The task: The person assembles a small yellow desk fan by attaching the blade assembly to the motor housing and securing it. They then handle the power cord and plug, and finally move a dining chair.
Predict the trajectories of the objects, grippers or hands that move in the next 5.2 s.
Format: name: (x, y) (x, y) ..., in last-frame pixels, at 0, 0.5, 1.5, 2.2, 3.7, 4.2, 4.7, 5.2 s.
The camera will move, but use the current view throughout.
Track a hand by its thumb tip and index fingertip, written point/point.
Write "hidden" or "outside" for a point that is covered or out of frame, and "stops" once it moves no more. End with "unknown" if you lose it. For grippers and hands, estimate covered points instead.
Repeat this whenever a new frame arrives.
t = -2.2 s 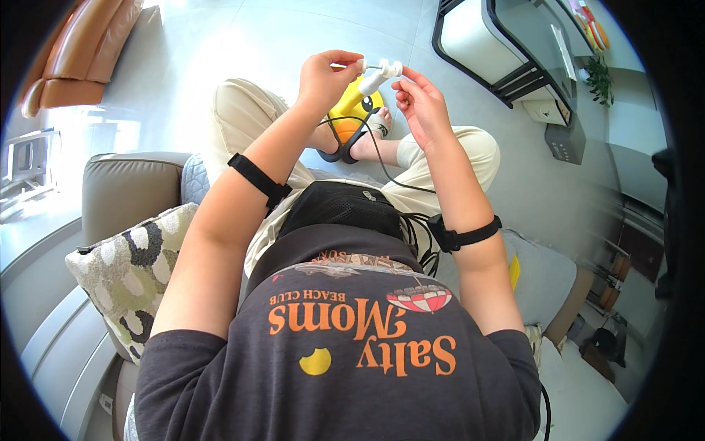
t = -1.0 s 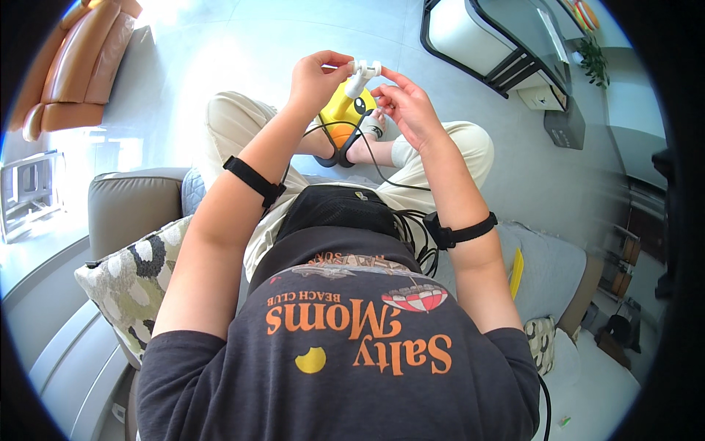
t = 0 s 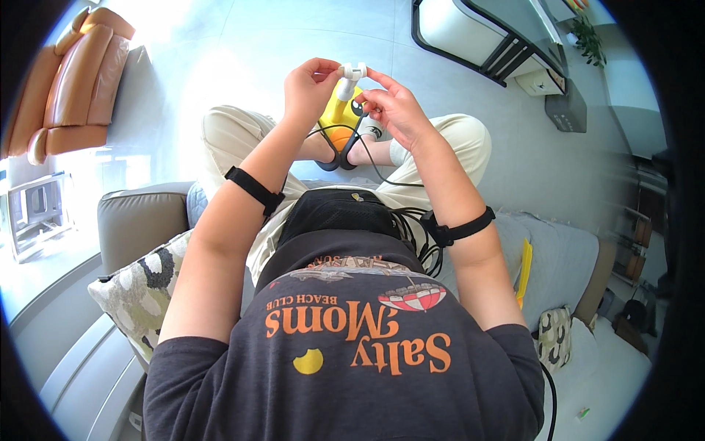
yellow duck-base fan stand: (339, 106) (345, 105) (355, 100) (351, 95) (350, 99) (352, 97) stops
white knob screw: (340, 71) (340, 70) (331, 69) (325, 70) stops
left hand: (341, 74)/(335, 71) (338, 68)/(336, 66) (330, 70)/(322, 61) (321, 70)/(314, 61) stops
right hand: (366, 94)/(362, 74) (392, 91)/(383, 82) (369, 71)/(359, 73) (354, 70)/(352, 63) (349, 72)/(348, 67) (347, 71)/(347, 69) (350, 73)/(346, 67) (346, 68)/(344, 69)

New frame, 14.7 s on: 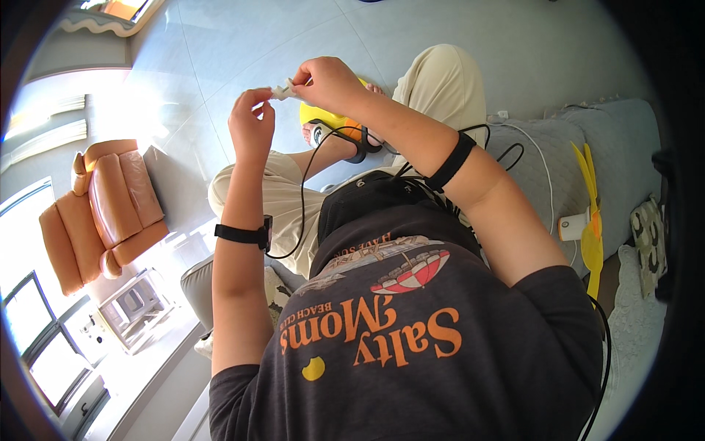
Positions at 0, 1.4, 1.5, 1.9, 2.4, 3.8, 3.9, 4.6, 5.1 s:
left hand: (269, 97)/(265, 87) (271, 96)/(276, 104) (271, 95)/(275, 103) (278, 97)/(278, 102) (273, 88)/(266, 109) (276, 98)/(273, 97) (265, 94)/(270, 99) (277, 94)/(280, 100) (279, 100)/(278, 100)

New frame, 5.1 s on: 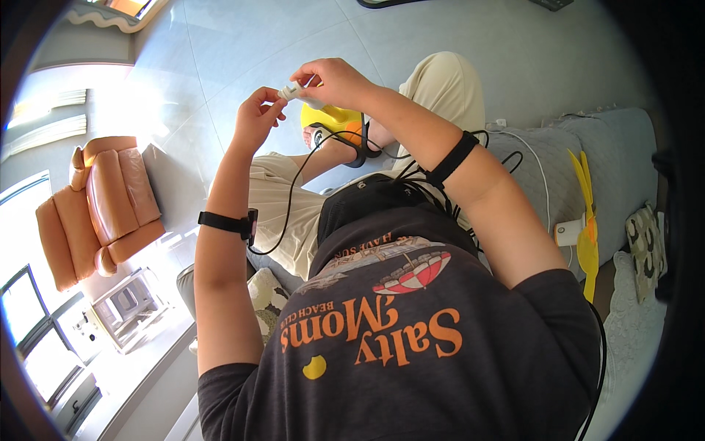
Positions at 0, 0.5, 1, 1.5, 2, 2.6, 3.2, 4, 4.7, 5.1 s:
yellow duck-base fan stand: (322, 108) (324, 107) (326, 110) (324, 95) (333, 74) (326, 74) (326, 93) (327, 113) (330, 53) outside
left hand: (283, 101)/(282, 101) (294, 109)/(277, 81) (301, 95)/(301, 82) (317, 124)/(321, 119) (314, 75)/(317, 75) (281, 106)/(286, 96) (298, 125)/(298, 100) (316, 109)/(317, 133) (253, 75)/(277, 89) unknown
right hand: (302, 95)/(294, 82) (309, 83)/(299, 56) (347, 59)/(347, 38) (329, 107)/(328, 92) (412, 78)/(415, 74) (444, 117)/(443, 113) (403, 140)/(408, 136) (360, 138)/(369, 131) (344, 23)/(331, 40) outside

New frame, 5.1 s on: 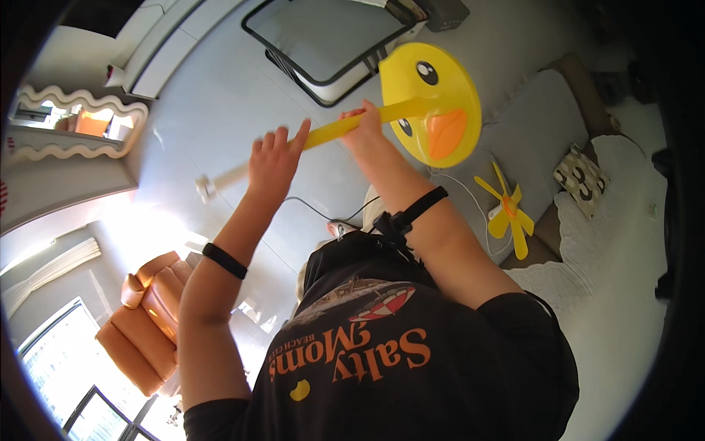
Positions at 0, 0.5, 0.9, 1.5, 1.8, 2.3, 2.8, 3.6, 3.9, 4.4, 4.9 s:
yellow duck-base fan stand: (350, 126) (425, 26) (488, 1) (548, 15) (562, 25) (557, 8) (593, 38) (585, 116) (578, 130) (585, 139) hidden
left hand: (296, 167)/(302, 134) outside outside outside (572, 14)/(566, 11) (563, 2)/outside (592, 30)/(593, 32) (601, 52)/(600, 56) (596, 37)/(596, 40) unknown
right hand: (362, 103)/(361, 113) (422, 36)/(425, 39) (468, 17)/(464, 14) (527, 45)/(526, 37) (538, 52)/(537, 42) (535, 28)/(527, 16) (573, 55)/(568, 47) (579, 129)/(581, 125) (577, 151)/(573, 147) (590, 133)/(592, 131) (613, 44)/(612, 43)

